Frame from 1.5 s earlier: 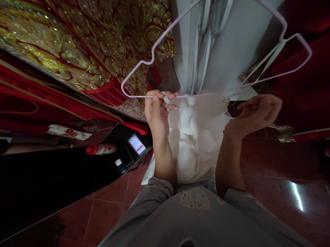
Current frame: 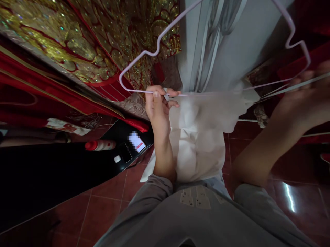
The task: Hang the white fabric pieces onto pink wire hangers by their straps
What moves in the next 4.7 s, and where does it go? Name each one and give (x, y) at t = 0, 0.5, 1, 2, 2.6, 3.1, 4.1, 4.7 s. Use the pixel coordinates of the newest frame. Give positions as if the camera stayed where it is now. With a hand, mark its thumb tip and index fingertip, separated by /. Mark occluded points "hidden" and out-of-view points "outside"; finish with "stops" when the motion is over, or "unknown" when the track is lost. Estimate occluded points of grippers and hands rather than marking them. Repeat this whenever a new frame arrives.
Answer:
pink wire hanger: (216, 51) (231, 52) (247, 51) (243, 52) (245, 49) (230, 52) (223, 50) (237, 55)
left hand: (157, 88)/(163, 95) (163, 89)/(167, 95) (142, 98)/(121, 91) (177, 76)/(163, 51) (157, 88)/(163, 94) (151, 83)/(157, 96) (158, 82)/(152, 93) (166, 92)/(165, 95)

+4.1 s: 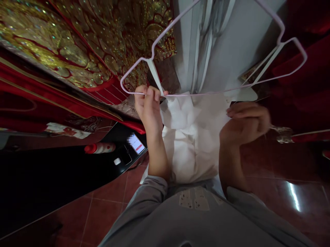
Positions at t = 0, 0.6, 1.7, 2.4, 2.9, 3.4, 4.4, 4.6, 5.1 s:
pink wire hanger: (213, 52) (227, 56) (218, 54) (213, 56) (213, 56) (211, 53) (229, 57) stops
left hand: (151, 85)/(147, 95) (160, 94)/(160, 97) (142, 91)/(150, 91) (158, 87)/(166, 99) (156, 88)/(165, 99) (154, 85)/(163, 99) (123, 103)/(128, 97) (126, 98)/(126, 95) (147, 71)/(144, 65)
right hand: (244, 108)/(229, 114) (244, 89)/(228, 101) (236, 86)/(225, 100) (248, 91)/(249, 91) (252, 89)/(257, 90) (314, 91)/(314, 65) (242, 83)/(234, 93) (240, 83)/(232, 93) (238, 85)/(228, 93)

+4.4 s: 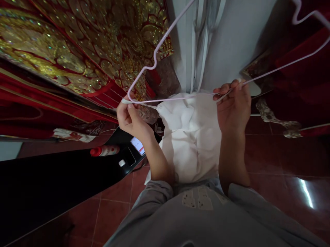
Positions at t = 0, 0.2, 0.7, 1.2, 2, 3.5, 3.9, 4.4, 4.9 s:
pink wire hanger: (226, 52) (225, 52) (225, 50) (226, 50) (213, 48) (216, 52) (224, 52) (228, 51) (228, 51)
white fabric piece with straps: (191, 137) (189, 137) (189, 137) (189, 138) (191, 135) (197, 134) (192, 137) (189, 139) (189, 137)
left hand: (122, 106)/(126, 100) (124, 101)/(124, 98) (142, 73)/(139, 68) unknown
right hand: (241, 78)/(233, 89) (238, 79)/(231, 90) (237, 81)/(227, 90) (232, 85)/(226, 90) (265, 81)/(262, 78) (248, 82)/(233, 108) (219, 97)/(211, 95) (224, 86)/(215, 97) (226, 83)/(215, 97)

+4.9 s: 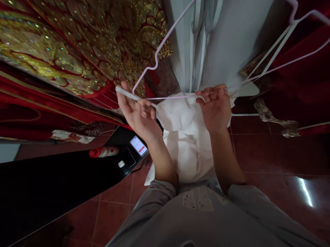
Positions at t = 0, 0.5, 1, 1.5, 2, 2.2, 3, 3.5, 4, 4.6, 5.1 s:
pink wire hanger: (227, 52) (220, 54) (221, 49) (213, 51) (212, 49) (217, 50) (233, 50) (234, 50) (236, 48) (235, 47) (227, 49)
white fabric piece with straps: (189, 137) (190, 139) (197, 136) (196, 137) (196, 133) (197, 135) (193, 138) (190, 138) (192, 138) (190, 139) (194, 138)
left hand: (138, 99)/(125, 86) (161, 95)/(169, 99) (163, 96)/(170, 100) (159, 95)/(167, 100) (159, 95)/(167, 99) (162, 95)/(170, 99) (154, 100)/(151, 94) (141, 108)/(129, 103) (159, 91)/(158, 73) (150, 77)/(149, 85) (158, 87)/(160, 90)
right hand: (225, 84)/(214, 98) (224, 90)/(217, 94) (238, 88)/(243, 85) (252, 78)/(246, 86) (318, 77)/(321, 48) (287, 85)/(284, 65) (243, 78)/(230, 86) (241, 80)/(230, 88) (244, 78)/(230, 87) (236, 83)/(224, 89) (255, 85)/(249, 85)

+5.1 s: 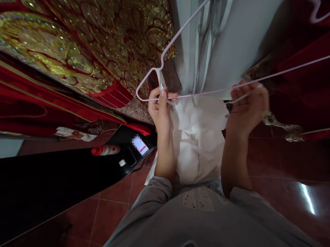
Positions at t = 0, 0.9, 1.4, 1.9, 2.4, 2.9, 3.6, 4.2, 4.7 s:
pink wire hanger: (233, 52) (219, 49) (220, 51) (222, 51) (227, 56) (230, 52) (225, 55) (217, 54) (218, 52)
left hand: (163, 87)/(164, 90) (144, 72)/(156, 81) (146, 69)/(158, 83) (145, 72)/(163, 86) (167, 96)/(171, 101) (133, 54)/(146, 54) (145, 89)/(148, 92) (156, 92)/(163, 95) (158, 91)/(163, 94)
right hand: (259, 88)/(253, 88) (290, 43)/(296, 36) unknown

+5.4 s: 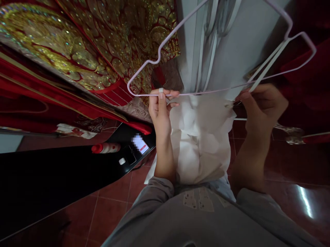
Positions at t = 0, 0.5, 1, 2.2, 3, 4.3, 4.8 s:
pink wire hanger: (223, 52) (220, 50) (231, 51) (246, 52) (248, 51) (228, 48) (229, 49)
left hand: (161, 91)/(166, 93) (161, 89)/(166, 93) (166, 91)/(170, 94) (142, 90)/(157, 95) (167, 71)/(156, 71) (160, 88)/(164, 92) (159, 86)/(164, 91)

